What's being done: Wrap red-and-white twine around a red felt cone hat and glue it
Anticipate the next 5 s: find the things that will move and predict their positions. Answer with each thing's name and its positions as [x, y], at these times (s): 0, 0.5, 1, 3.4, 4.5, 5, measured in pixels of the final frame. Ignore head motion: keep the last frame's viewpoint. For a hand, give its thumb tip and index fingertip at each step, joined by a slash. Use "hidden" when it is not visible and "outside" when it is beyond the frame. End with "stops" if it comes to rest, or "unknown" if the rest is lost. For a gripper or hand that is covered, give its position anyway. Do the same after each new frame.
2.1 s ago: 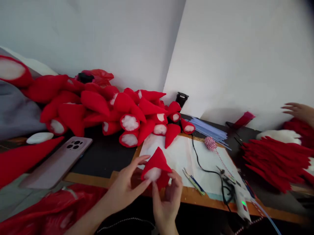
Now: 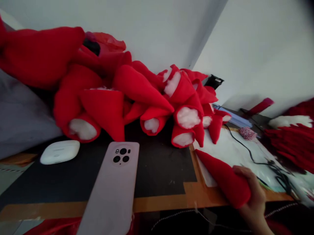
stuffed red felt cone hat: [227, 180] [226, 155] stops
stuffed red felt cone hat: hidden hidden outside [265, 210] [264, 206] [290, 228]
white hot glue gun: [300, 195] [300, 195] [300, 195] outside outside outside
right hand: [229, 184]/[233, 174] [244, 174]/[249, 156] [299, 183]/[295, 184] outside outside/[291, 210] outside/[290, 213]

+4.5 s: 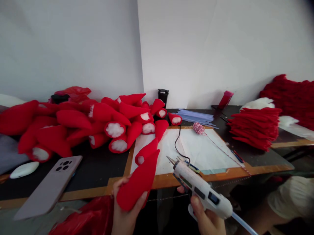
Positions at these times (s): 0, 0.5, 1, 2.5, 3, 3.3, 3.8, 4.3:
stuffed red felt cone hat: [138, 183] [138, 192] [137, 190] [156, 167] stops
white hot glue gun: [200, 189] [194, 188] hidden [222, 159] stops
red-and-white twine: [231, 182] [231, 182] [231, 182] [226, 207] [208, 201] [193, 196] [210, 195] [187, 201]
left hand: [142, 191]/[129, 182] [135, 196]/[132, 203] [136, 195]/[130, 199] unknown

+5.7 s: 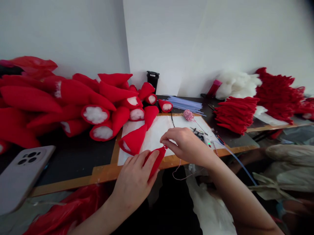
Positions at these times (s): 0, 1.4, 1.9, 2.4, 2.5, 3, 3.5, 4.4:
stuffed red felt cone hat: [155, 161] [138, 189] [134, 191] [142, 185] [142, 184] [142, 175] [143, 163] [173, 159]
red-and-white twine: [167, 148] [151, 153] [147, 158] [148, 159] [148, 160] [148, 161] [144, 169] [161, 147]
left hand: [153, 167]/[159, 151] [135, 187]/[126, 156] [121, 190]/[125, 153] [139, 183]/[131, 151] [140, 182]/[133, 153] [146, 174]/[136, 155] [150, 165]/[135, 154] [163, 149]/[161, 157]
right hand: [164, 140]/[161, 146] [155, 155]/[154, 161] [151, 164]/[147, 168] [153, 165]/[147, 167] [153, 165]/[148, 167] [156, 172]/[146, 172] [152, 192]/[150, 194] [176, 166]/[180, 150]

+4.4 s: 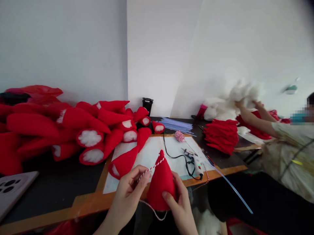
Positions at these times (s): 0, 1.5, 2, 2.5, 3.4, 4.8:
stuffed red felt cone hat: [161, 183] [152, 196] [151, 193] [143, 180] [144, 158] [148, 193]
red-and-white twine: [149, 170] [160, 165] [159, 162] [161, 160] [155, 189] [150, 176]
left hand: [151, 172]/[149, 181] [155, 183]/[158, 185] [151, 185]/[150, 189] [154, 185]/[156, 191] [154, 211]/[158, 216] [141, 166]/[140, 168]
right hand: [164, 191]/[169, 173] [162, 179]/[156, 167] [161, 171]/[158, 168] [158, 168]/[160, 160] [159, 161]/[161, 159] [163, 195]/[157, 181]

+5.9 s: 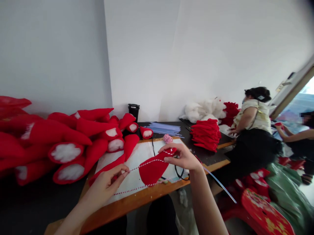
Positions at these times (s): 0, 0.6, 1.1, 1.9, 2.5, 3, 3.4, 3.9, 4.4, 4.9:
stuffed red felt cone hat: [155, 168] [157, 187] [140, 153] [177, 184] [168, 161] [163, 182] [168, 188] [164, 172] [162, 171] [172, 177]
red-and-white twine: hidden [145, 164] [149, 171] [166, 175] [175, 155] [167, 176] [168, 182] [163, 179] [162, 176] [170, 184]
right hand: [164, 160]/[160, 153] [169, 170]/[158, 163] [153, 148]/[152, 143] [185, 166]/[177, 161] [186, 150]/[180, 146] [179, 165]/[173, 154] [176, 166]/[171, 156] [163, 170]/[164, 162] [165, 188]/[168, 163] [169, 183]/[175, 166]

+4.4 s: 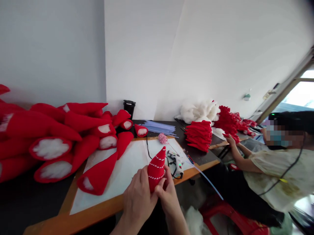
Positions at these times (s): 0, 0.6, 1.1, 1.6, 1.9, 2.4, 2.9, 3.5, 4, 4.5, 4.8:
stuffed red felt cone hat: [156, 170] [165, 176] [165, 184] [167, 198] [170, 178] [170, 160] [170, 160] [175, 182] [154, 193] [150, 193] [141, 200]
red-and-white twine: [156, 175] [163, 183] [164, 184] [167, 187] [168, 187] [168, 187] [169, 188] [164, 179] [155, 179] [148, 179] [145, 184]
left hand: [157, 179]/[150, 168] [153, 187]/[153, 196] [156, 172]/[160, 169] [157, 176]/[163, 175] [159, 198]/[163, 203] unknown
right hand: [158, 187]/[162, 162] [162, 182]/[169, 165] [161, 191]/[167, 170] [173, 201]/[166, 177] [169, 181]/[172, 168] [170, 166]/[175, 156] [168, 166]/[175, 157] [177, 182]/[174, 170] [163, 186]/[158, 176] [158, 183]/[151, 178] [174, 170]/[179, 164]

